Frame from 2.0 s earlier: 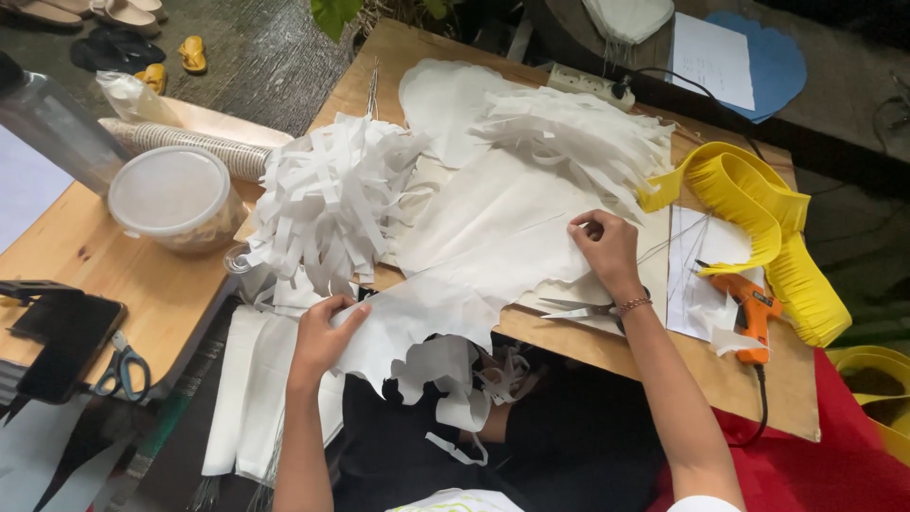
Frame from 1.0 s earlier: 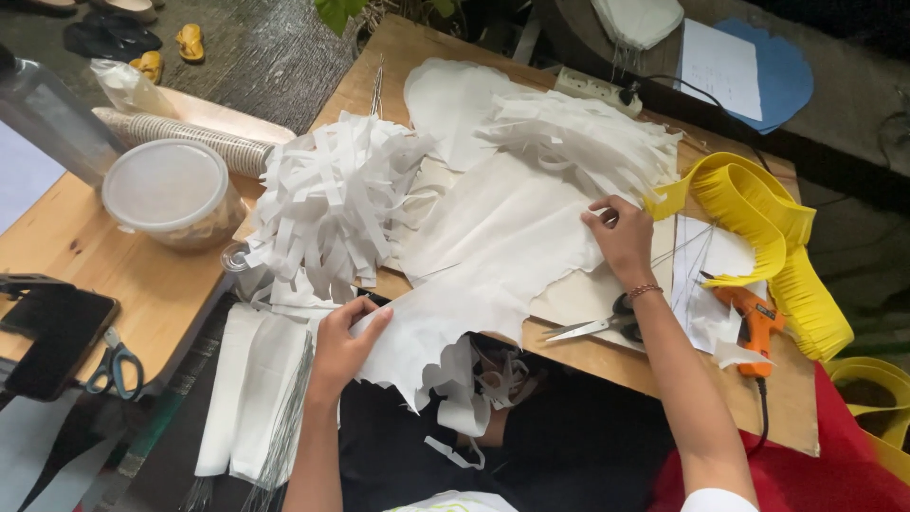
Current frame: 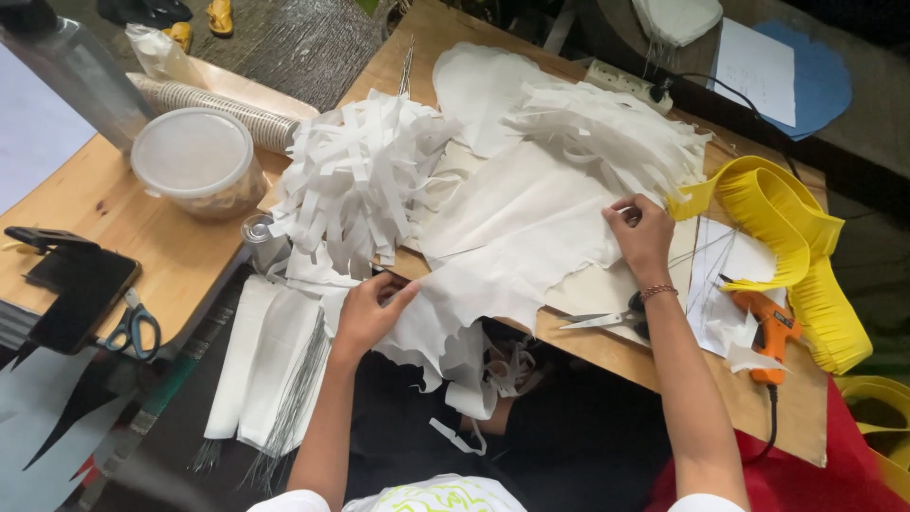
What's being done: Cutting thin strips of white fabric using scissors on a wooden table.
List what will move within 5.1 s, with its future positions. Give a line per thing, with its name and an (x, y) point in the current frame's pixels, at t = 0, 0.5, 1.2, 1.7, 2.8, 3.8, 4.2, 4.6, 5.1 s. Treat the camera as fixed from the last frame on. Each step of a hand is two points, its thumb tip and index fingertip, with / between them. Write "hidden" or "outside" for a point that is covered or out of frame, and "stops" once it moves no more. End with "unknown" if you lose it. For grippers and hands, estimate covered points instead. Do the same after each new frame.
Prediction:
white fabric piece with jagged edge: (491, 282) (496, 279) (495, 283) (497, 285) (507, 308) (517, 312) stops
black-handled scissors: (623, 319) (623, 319) (624, 319) (638, 337) (492, 406) (497, 412) stops
left hand: (423, 284)/(412, 288) (436, 286)/(427, 304) (434, 285)/(424, 311) (433, 284)/(428, 308) (453, 368)/(443, 320) (462, 388)/(458, 334) (465, 387)/(464, 334) (464, 396)/(465, 341) (465, 396)/(467, 341)
right hand: (607, 212)/(614, 209) (605, 211)/(613, 211) (662, 338)/(640, 306) (667, 361)/(656, 325) (501, 440)/(482, 413) (508, 450)/(495, 427) stops

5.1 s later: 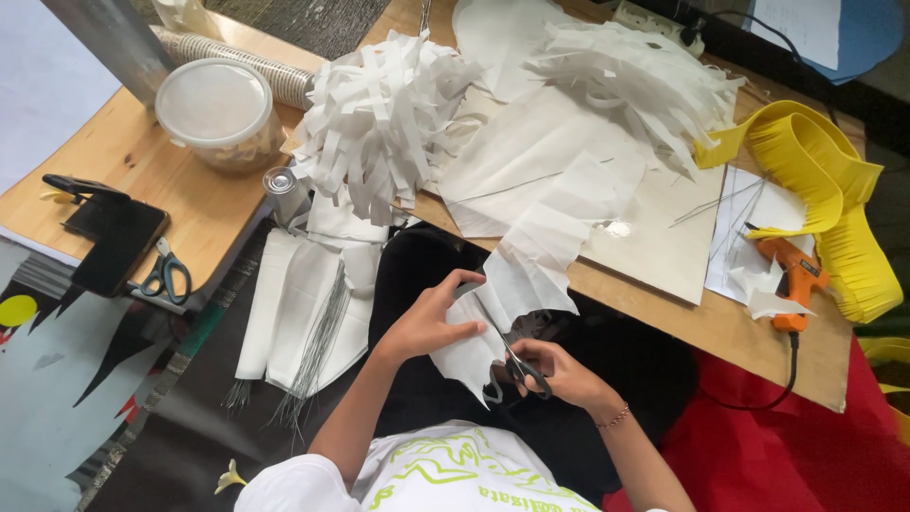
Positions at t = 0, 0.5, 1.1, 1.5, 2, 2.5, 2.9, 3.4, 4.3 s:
white fabric piece with jagged edge: (536, 253) (538, 254) (538, 252) (538, 254) (539, 252) (539, 256) (541, 258) (555, 238) (547, 292)
black-handled scissors: (509, 351) (509, 352) (510, 351) (509, 349) (508, 348) (508, 354) (505, 361) (543, 380) (594, 342)
white fabric scrap: hidden hidden hidden hidden hidden (472, 376) (469, 382) (442, 352) (435, 326)
left hand: (482, 327)/(484, 277) (486, 330)/(490, 281) (491, 340)/(491, 280) (493, 339)/(485, 269) (498, 347)/(490, 273) (495, 355)/(492, 283) (493, 367)/(496, 298) (462, 326)/(461, 296) (528, 340)/(527, 312)
right hand: (518, 384)/(505, 365) (519, 383)/(505, 367) (517, 378)/(505, 362) (516, 379)/(503, 362) (516, 376)/(501, 362) (515, 383)/(503, 369) (515, 389)/(502, 372) (561, 421)/(529, 377) (545, 366)/(571, 355)

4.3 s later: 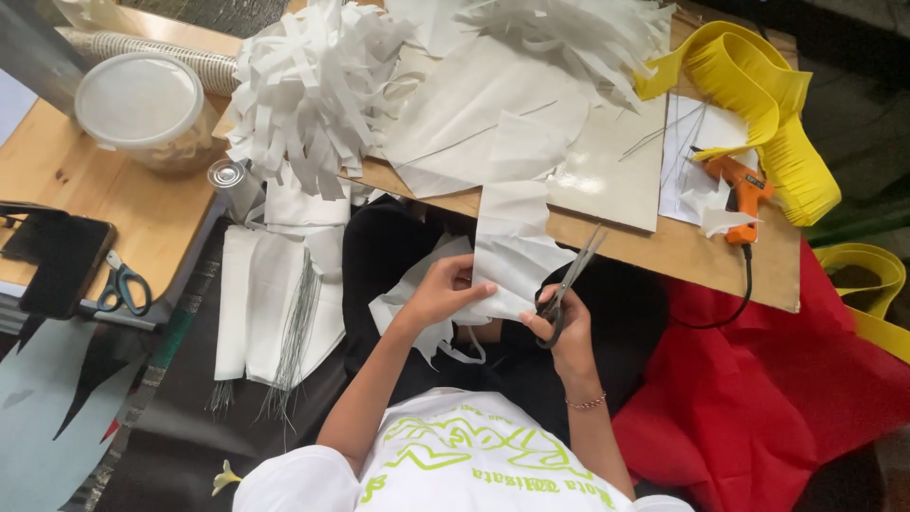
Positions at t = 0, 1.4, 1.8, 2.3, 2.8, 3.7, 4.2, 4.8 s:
white fabric piece with jagged edge: (512, 242) (533, 225) (519, 239) (525, 260) (535, 289) (560, 279) (553, 287) (546, 288)
black-handled scissors: (564, 284) (585, 198) (548, 206) (578, 215) (610, 244) (636, 246) (632, 253) (623, 264)
left hand: (498, 290)/(495, 265) (526, 255)/(516, 237) (520, 257)/(505, 236) (510, 256)/(509, 258) (520, 277)/(510, 276) (543, 279)/(540, 251) (536, 254)/(519, 271) (528, 255)/(515, 268)
right hand: (521, 315)/(545, 301) (551, 215)/(581, 191) (534, 228)/(557, 203) (542, 246)/(580, 205) (563, 262)/(592, 242) (584, 262)/(619, 240) (584, 271)/(618, 252) (575, 291)/(605, 265)

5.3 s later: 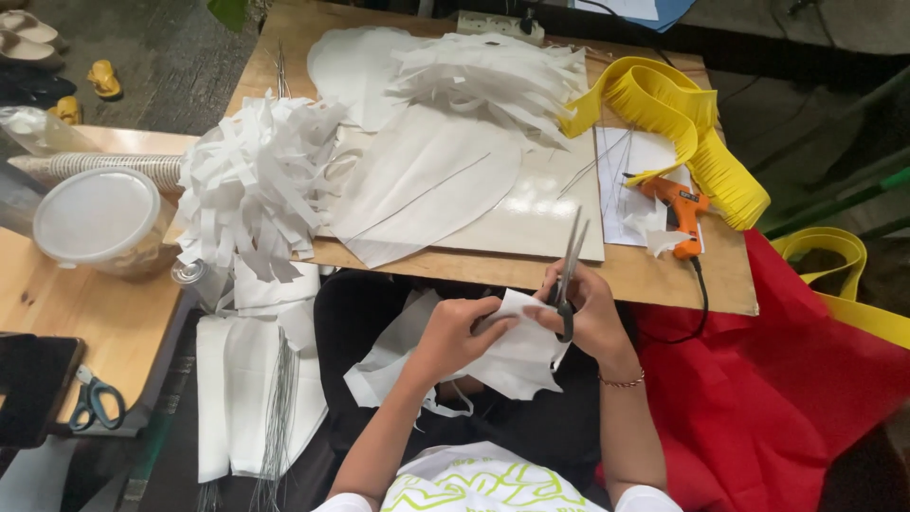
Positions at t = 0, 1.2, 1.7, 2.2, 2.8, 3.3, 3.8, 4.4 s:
white fabric piece with jagged edge: (520, 348) (528, 309) (523, 310) (519, 315) (500, 323) (500, 318) (510, 315) (507, 311)
black-handled scissors: (564, 284) (641, 266) (641, 275) (641, 272) (613, 285) (608, 288) (617, 282) (624, 285)
left hand: (508, 319)/(497, 322) (482, 305)/(477, 290) (465, 301)/(455, 313) (461, 302)/(468, 299) (453, 295)/(458, 291) (450, 291)/(456, 284) (458, 301)/(466, 293) (457, 302)/(458, 290)
right hand: (528, 316)/(546, 285) (583, 268)/(623, 262) (587, 272)/(626, 268) (588, 272)/(624, 269) (553, 302)/(593, 286) (546, 304)/(585, 288) (565, 285)/(600, 279) (570, 284)/(605, 281)

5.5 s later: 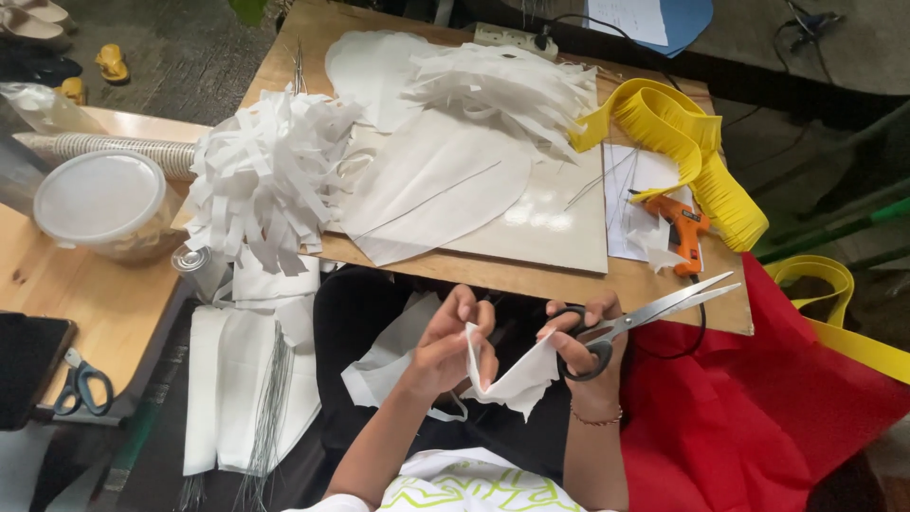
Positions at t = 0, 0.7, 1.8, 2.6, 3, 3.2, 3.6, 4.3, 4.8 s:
white fabric piece with jagged edge: (512, 377) (507, 374) (506, 380) (522, 346) (521, 340) (525, 344) (524, 350) (483, 349) (508, 337)
black-handled scissors: (619, 324) (607, 376) (601, 387) (621, 359) (615, 352) (617, 348) (609, 343) (567, 314) (576, 322)
left hand: (472, 339)/(461, 314) (507, 339)/(485, 323) (513, 343)/(501, 323) (507, 372)/(504, 338) (503, 342)/(494, 335) (501, 342)/(499, 334) (495, 341)/(503, 329) (469, 318)/(467, 322) (481, 324)/(476, 323)
right hand: (551, 337)/(596, 327) (533, 346)/(580, 353) (530, 345)/(568, 358) (542, 324)/(586, 344) (539, 318)/(581, 340) (543, 319)/(586, 336) (539, 314)/(580, 329) (522, 368)/(539, 319) (524, 333)/(557, 328)

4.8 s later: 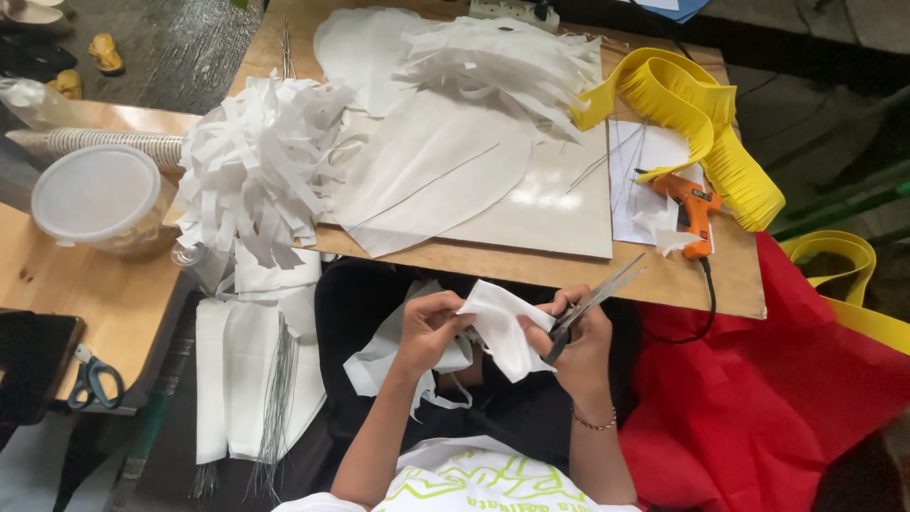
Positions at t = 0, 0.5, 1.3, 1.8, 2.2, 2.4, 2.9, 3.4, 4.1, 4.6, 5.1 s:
white fabric piece with jagged edge: (506, 327) (495, 302) (490, 287) (489, 289) (488, 285) (495, 291) (513, 343) (510, 328) (517, 317) (505, 294) (537, 276)
black-handled scissors: (576, 310) (570, 309) (553, 306) (557, 303) (612, 292) (607, 284) (563, 288) (574, 278) (574, 274) (591, 264) (607, 309)
left hand: (478, 314)/(473, 314) (460, 298)/(460, 294) (466, 299)/(470, 289) (467, 303)/(469, 292) (449, 294)/(454, 285) (458, 296)/(463, 287) (485, 333)/(495, 324) (489, 324)/(483, 306) (497, 335)/(517, 325) (497, 320)/(494, 291) (544, 306)/(527, 268)
right hand: (522, 323)/(556, 317) (508, 369)/(553, 298) (483, 313)/(545, 302) (508, 290)/(549, 299) (549, 286)/(588, 291) (557, 282)/(589, 283) (510, 326)/(541, 302) (518, 296)/(554, 282) (523, 282)/(558, 273) (545, 261)/(581, 239) (541, 299)/(586, 302)

